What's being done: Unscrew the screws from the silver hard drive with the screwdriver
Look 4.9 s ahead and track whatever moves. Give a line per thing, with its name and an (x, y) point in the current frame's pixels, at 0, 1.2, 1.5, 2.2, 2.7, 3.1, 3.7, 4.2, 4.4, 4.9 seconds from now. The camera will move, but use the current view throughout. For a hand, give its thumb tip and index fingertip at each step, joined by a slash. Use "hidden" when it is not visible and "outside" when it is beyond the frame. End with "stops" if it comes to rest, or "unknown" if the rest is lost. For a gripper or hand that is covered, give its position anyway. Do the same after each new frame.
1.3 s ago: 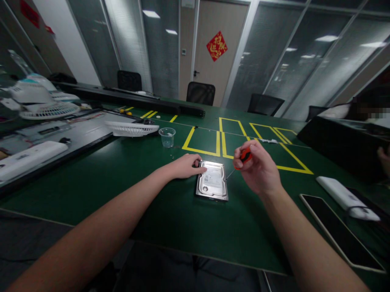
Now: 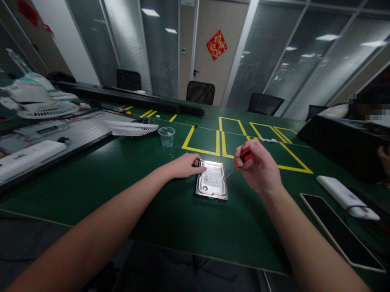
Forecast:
right hand: (251, 144)/(249, 150) (251, 144)/(242, 151) (250, 144)/(241, 151) (249, 144)/(240, 153) (250, 144)/(241, 152) (255, 142)/(243, 150) (255, 144)/(251, 152) (256, 142)/(248, 148) (259, 142)/(248, 149) (253, 146)/(252, 151)

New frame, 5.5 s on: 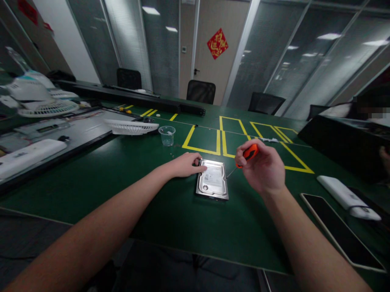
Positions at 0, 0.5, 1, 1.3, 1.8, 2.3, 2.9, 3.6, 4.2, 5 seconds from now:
right hand: (259, 143)/(248, 149) (252, 144)/(245, 149) (248, 147)/(239, 153) (250, 147)/(247, 151) (260, 142)/(245, 148) (253, 146)/(251, 150) (254, 146)/(248, 151) (257, 144)/(246, 148) (251, 145)/(248, 147) (253, 144)/(247, 148)

